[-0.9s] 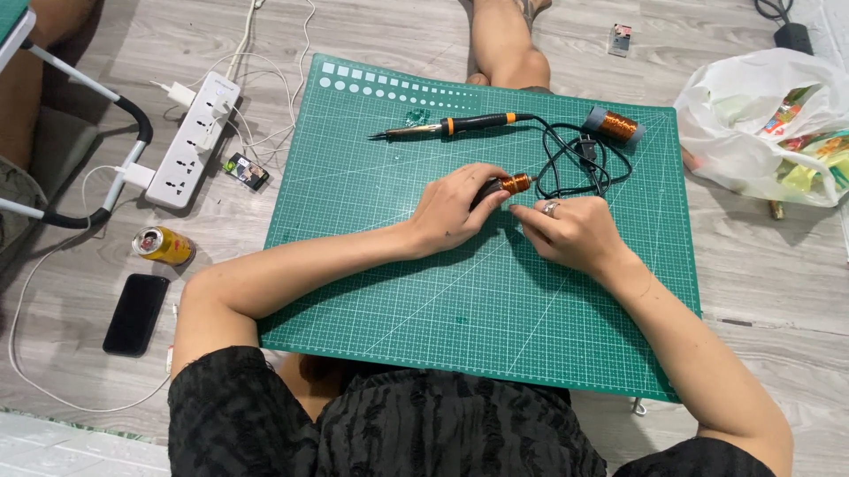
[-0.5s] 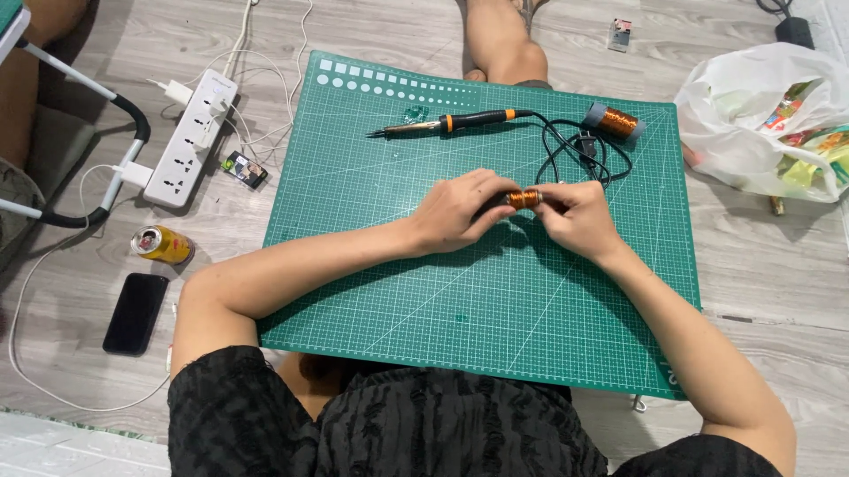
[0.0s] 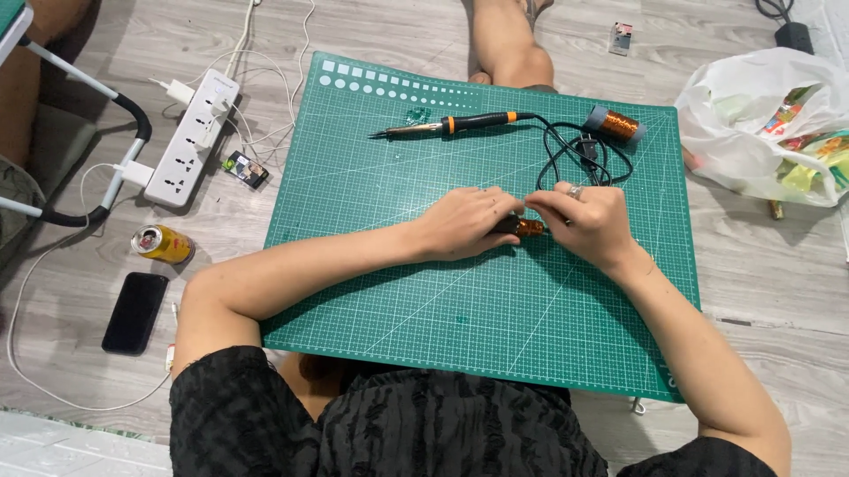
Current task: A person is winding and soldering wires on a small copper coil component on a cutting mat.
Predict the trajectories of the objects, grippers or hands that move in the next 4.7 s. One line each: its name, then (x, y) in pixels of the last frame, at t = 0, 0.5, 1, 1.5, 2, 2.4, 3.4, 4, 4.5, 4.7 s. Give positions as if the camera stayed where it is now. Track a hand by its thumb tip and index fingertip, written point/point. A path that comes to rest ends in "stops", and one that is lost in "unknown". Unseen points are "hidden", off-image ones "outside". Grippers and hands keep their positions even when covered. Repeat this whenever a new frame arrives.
small copper coil component: (525, 227) (514, 190) (528, 213) (530, 225) (520, 219) (515, 197) (528, 216) (512, 212) (515, 194) (514, 188)
left hand: (519, 238)/(513, 211) (510, 203)/(508, 180) (516, 223)/(520, 198) (519, 237)/(515, 215) (518, 233)/(510, 204) (511, 208)/(506, 186) (520, 227)/(526, 201) (518, 226)/(521, 191) (510, 206)/(512, 181) (511, 201)/(511, 176)
right hand: (536, 196)/(534, 198) (526, 204)/(525, 207) (527, 215)/(523, 214) (537, 198)/(533, 203) (529, 202)/(527, 207) (527, 204)/(522, 206) (537, 203)/(524, 198) (526, 201)/(531, 206) (528, 206)/(523, 205) (534, 206)/(520, 201)

